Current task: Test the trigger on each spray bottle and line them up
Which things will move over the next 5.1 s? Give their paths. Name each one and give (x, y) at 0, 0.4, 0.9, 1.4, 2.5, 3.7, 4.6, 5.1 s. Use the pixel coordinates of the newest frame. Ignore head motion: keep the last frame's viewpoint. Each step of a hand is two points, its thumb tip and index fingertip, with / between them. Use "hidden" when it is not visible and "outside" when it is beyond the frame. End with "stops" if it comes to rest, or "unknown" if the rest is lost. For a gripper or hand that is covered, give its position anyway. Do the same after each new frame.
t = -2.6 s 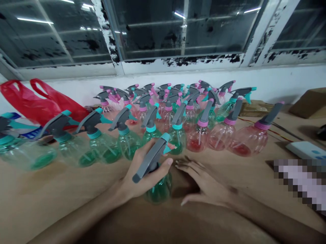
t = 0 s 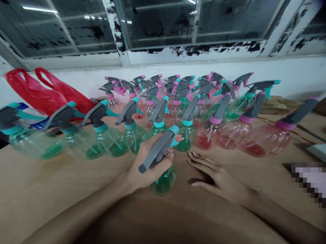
left hand: (171, 156)/(180, 144) (171, 156)/(175, 149) (172, 156)/(180, 142) (169, 154)/(174, 150) (172, 153)/(178, 142) (174, 151)/(177, 141) (166, 155)/(173, 152) (172, 153)/(176, 144)

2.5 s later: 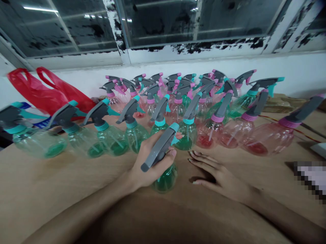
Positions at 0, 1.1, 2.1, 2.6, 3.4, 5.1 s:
left hand: (174, 152)/(179, 141) (175, 149)/(178, 140) (167, 153)/(174, 150) (173, 151)/(178, 142) (174, 150)/(176, 142) (173, 152)/(178, 149)

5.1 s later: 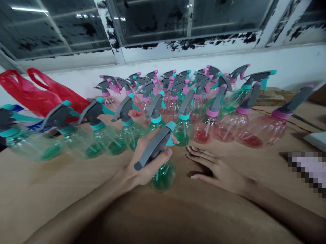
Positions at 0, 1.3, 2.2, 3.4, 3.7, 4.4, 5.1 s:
green spray bottle with grey and teal trigger head: (160, 162) (163, 163) (162, 164) (163, 168) (163, 168) (87, 164) (34, 161)
left hand: (169, 148)/(173, 145) (173, 148)/(177, 136) (174, 150)/(179, 137) unknown
right hand: (195, 177)/(187, 156) (195, 177)/(187, 156) (195, 176)/(187, 156) (194, 175)/(186, 156) (194, 175)/(186, 156) (186, 182)/(183, 159) (13, 159)/(29, 135)

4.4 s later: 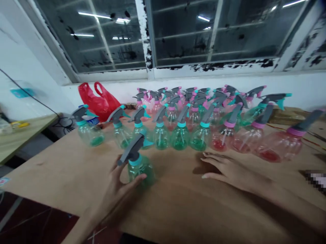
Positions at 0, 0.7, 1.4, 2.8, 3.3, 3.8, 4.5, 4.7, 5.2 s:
green spray bottle with grey and teal trigger head: (133, 148) (95, 142) (102, 137) (104, 129) stops
green spray bottle with grey and teal trigger head: (121, 131) (121, 131) (119, 135) (167, 174) (206, 163) (205, 162) (194, 156) (189, 153) (188, 152)
right hand: (204, 176)/(200, 159) (106, 134)/(110, 123) (109, 131)/(111, 127) (157, 178)/(156, 151) (226, 189)/(223, 150) (203, 190)/(205, 155) (197, 188)/(197, 148) (215, 178)/(210, 155) (218, 176)/(211, 159)

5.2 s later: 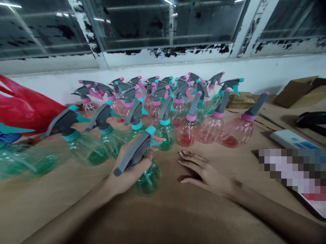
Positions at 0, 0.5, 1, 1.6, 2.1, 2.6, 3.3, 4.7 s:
left hand: (154, 155)/(164, 141) (155, 158)/(163, 141) (151, 159)/(156, 155) (155, 152)/(159, 143) (155, 153)/(157, 144) (155, 153)/(159, 140) (155, 152)/(159, 140) (151, 156)/(151, 153)

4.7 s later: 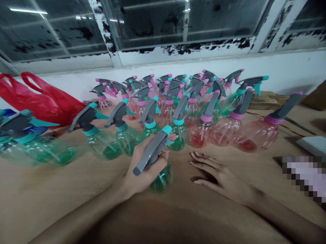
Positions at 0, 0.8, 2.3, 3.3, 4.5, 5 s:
left hand: (166, 154)/(166, 152) (167, 150)/(171, 143) (167, 151)/(173, 138) (168, 150)/(172, 138) (164, 157)/(171, 148) (163, 155)/(168, 150)

